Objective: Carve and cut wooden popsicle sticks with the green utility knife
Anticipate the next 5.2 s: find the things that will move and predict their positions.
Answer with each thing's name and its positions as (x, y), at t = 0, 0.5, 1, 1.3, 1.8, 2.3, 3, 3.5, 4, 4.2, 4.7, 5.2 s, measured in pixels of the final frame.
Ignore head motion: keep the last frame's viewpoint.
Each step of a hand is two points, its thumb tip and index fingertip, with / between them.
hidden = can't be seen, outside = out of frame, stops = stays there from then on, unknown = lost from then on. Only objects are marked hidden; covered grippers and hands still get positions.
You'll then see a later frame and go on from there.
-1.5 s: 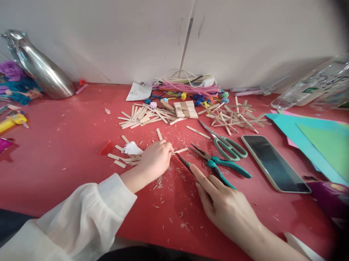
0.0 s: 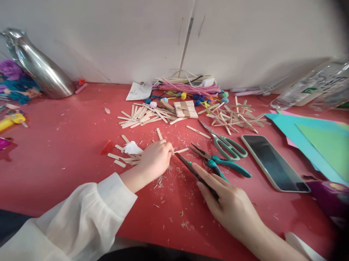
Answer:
green utility knife: (198, 177) (196, 177) (197, 177) (195, 177) (199, 178) (198, 181) (200, 143) (199, 146) stops
wooden popsicle stick: (178, 152) (177, 151) (177, 152) (177, 152) (177, 152) (177, 152) (183, 155) (184, 163) (185, 165) stops
left hand: (169, 152)/(171, 155) (170, 151)/(170, 155) (170, 152)/(171, 155) (169, 151)/(170, 155) (168, 151)/(170, 155) (169, 152)/(170, 155) (182, 157)/(179, 163) (186, 161)/(178, 174) (184, 164)/(181, 165) (182, 166)/(182, 164) (179, 158)/(179, 163) (187, 165)/(182, 165)
right hand: (204, 183)/(194, 165) (203, 186)/(192, 167) (204, 185)/(193, 165) (203, 186)/(192, 167) (204, 185)/(196, 166) (204, 186)/(194, 167) (189, 144)/(196, 149) (188, 152)/(193, 153) (191, 153)/(195, 155) stops

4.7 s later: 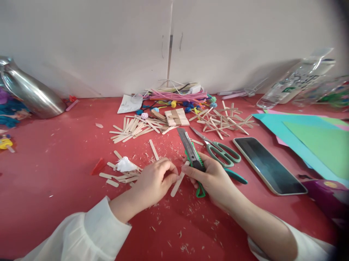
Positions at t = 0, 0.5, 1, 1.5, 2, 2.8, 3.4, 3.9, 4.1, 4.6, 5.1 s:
green utility knife: (193, 159) (192, 160) (191, 163) (191, 161) (191, 160) (193, 159) (192, 159) (193, 158) (200, 168) (205, 200) (203, 203)
wooden popsicle stick: (179, 180) (179, 183) (178, 185) (179, 181) (178, 182) (179, 180) (178, 181) (171, 179) (172, 179) (171, 185) (172, 185)
left hand: (173, 173)/(173, 178) (181, 179)/(176, 180) (176, 173)/(172, 184) (176, 177)/(177, 182) (176, 176)/(174, 184) (180, 177)/(178, 179) (174, 167)/(167, 178) (172, 167)/(173, 165) (168, 165)/(165, 169) (168, 169)/(163, 165) (185, 199)/(168, 179)
right hand: (183, 166)/(188, 167) (182, 169)/(188, 169) (181, 171)/(187, 171) (182, 168)/(188, 169) (182, 170)/(189, 170) (183, 167)/(190, 169) (181, 168)/(188, 167) (189, 163)/(188, 148) (197, 175)/(190, 153) (209, 205)/(187, 181) (207, 206)/(186, 187)

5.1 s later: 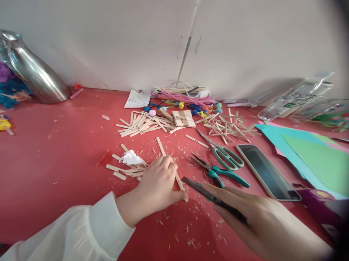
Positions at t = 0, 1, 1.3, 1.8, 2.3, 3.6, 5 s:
green utility knife: (214, 200) (220, 200) (222, 201) (213, 203) (214, 203) (215, 205) (218, 208)
left hand: (193, 196)/(175, 176) (193, 198)/(175, 180) (192, 201)/(173, 177) (196, 200)/(173, 180) (195, 201)/(174, 178) (196, 202)/(173, 181) (191, 202)/(174, 182)

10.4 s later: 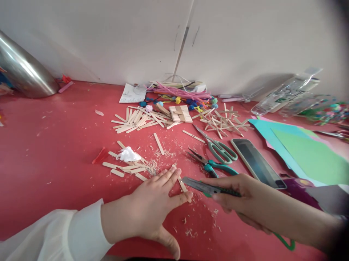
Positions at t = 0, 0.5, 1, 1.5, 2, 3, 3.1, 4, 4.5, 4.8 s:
green utility knife: (221, 194) (218, 197) (217, 200) (230, 208) (229, 200) (211, 145) (210, 146) (202, 157) stops
wooden popsicle stick: (182, 184) (182, 185) (183, 185) (183, 185) (182, 185) (196, 148) (197, 153) (175, 133) (177, 134) (178, 133)
left hand: outside/(192, 192) outside/(192, 193) outside/(193, 192) outside/(193, 192) (185, 258)/(191, 194) (189, 156)/(193, 158) (193, 161)/(197, 162) (178, 139)/(176, 142) (179, 141)/(177, 145) (179, 141)/(178, 146)
right hand: (213, 196)/(194, 183) (212, 203)/(192, 183) (214, 204)/(194, 191) (213, 195)/(195, 188) (232, 206)/(208, 180) (207, 143)/(203, 132) (206, 144)/(200, 133) (206, 162)/(195, 144) stops

